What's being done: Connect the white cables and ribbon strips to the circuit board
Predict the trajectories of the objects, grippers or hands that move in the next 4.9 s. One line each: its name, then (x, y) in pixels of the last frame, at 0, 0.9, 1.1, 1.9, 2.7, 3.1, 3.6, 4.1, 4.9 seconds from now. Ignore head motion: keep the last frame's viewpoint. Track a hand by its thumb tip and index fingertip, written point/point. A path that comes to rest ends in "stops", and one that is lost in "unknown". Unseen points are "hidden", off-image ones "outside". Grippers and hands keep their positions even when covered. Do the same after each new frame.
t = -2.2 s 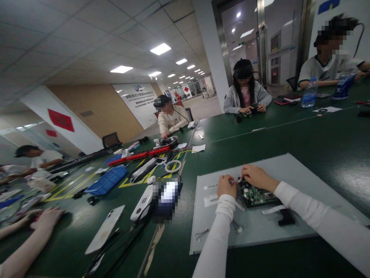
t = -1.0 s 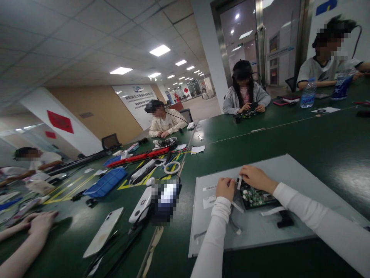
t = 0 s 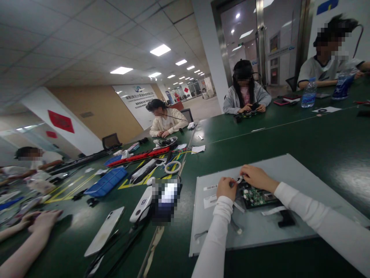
left hand: (236, 184)/(236, 183) (228, 185)/(234, 184) (226, 187)/(234, 184) (228, 190)/(233, 183) (237, 189)/(242, 187) (234, 186)/(237, 186) (232, 186)/(234, 184) (231, 185)/(234, 184) (234, 183)/(233, 180)
right hand: (246, 176)/(242, 176) (271, 163)/(267, 161) stops

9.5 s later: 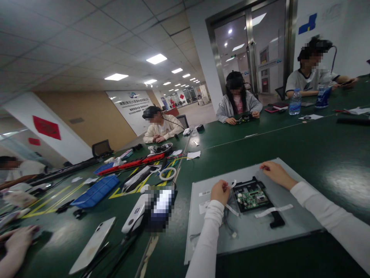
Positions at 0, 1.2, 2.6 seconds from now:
right hand: (265, 170)/(261, 169) (265, 171)/(261, 170) (271, 187)/(265, 175)

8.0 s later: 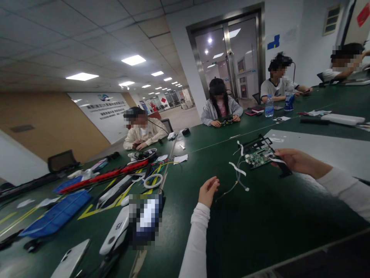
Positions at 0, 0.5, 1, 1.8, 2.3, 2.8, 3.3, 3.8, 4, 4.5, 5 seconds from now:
circuit board in black frame with cables: (258, 154) (234, 174) (235, 180) (235, 184) (235, 184) (235, 184) (235, 184) (235, 184) (236, 183) (237, 181) (236, 185)
white ribbon strip: (237, 169) (218, 193) (203, 184) (199, 190) (196, 194) stops
white ribbon strip: (240, 148) (240, 148) (240, 148) (240, 148) (220, 178) (211, 171) (190, 191) (192, 188) (192, 192) stops
long white ribbon strip: (277, 161) (277, 161) (277, 161) (277, 161) (277, 161) (277, 161) (277, 161) (277, 161) (277, 161) (252, 188) (185, 187)
left hand: (217, 183)/(217, 178) (212, 185)/(211, 184) (196, 182)/(194, 180) (212, 185)/(211, 181) (223, 183)/(222, 184) (213, 178)/(213, 177) (188, 198)/(188, 196) (193, 189)/(195, 187) (227, 187)/(228, 183) (239, 186)/(240, 183) (179, 197)/(179, 195)
right hand: (277, 156)/(274, 153) (248, 173)/(245, 173) (249, 178)/(246, 178) (249, 182)/(247, 182) stops

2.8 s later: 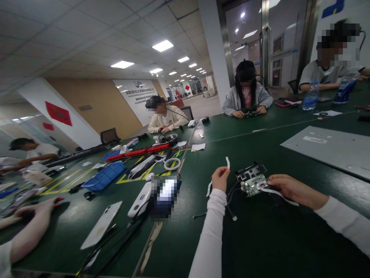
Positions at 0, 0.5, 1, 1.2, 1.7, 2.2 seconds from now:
white ribbon strip: (228, 163) (203, 178) (206, 177) (205, 182) stops
long white ribbon strip: (277, 195) (277, 195) (277, 195) (277, 195) (273, 190) (199, 174)
left hand: (229, 171)/(228, 169) (201, 184)/(201, 183) (206, 177)/(209, 176) (244, 183)/(244, 179) (258, 186)/(260, 182) (193, 181)/(192, 180)

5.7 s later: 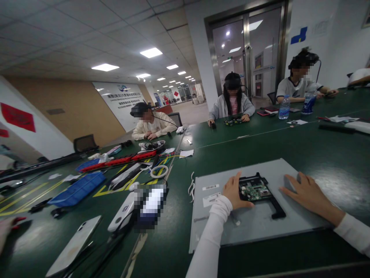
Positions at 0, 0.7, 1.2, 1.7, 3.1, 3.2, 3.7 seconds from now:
white ribbon strip: (193, 191) (193, 191) (194, 183) (229, 178) (231, 195) stops
left hand: (255, 210)/(240, 173) (196, 195)/(192, 198) (191, 194)/(191, 195) (222, 183)/(222, 184) (224, 198)/(227, 197) (224, 198)/(226, 196) (222, 196)/(221, 193)
right hand: (284, 190)/(287, 177) (260, 170)/(258, 164) (261, 173)/(258, 169) (252, 186)/(246, 175) (243, 205)/(240, 209) (243, 205)/(240, 209) (246, 208)/(240, 211)

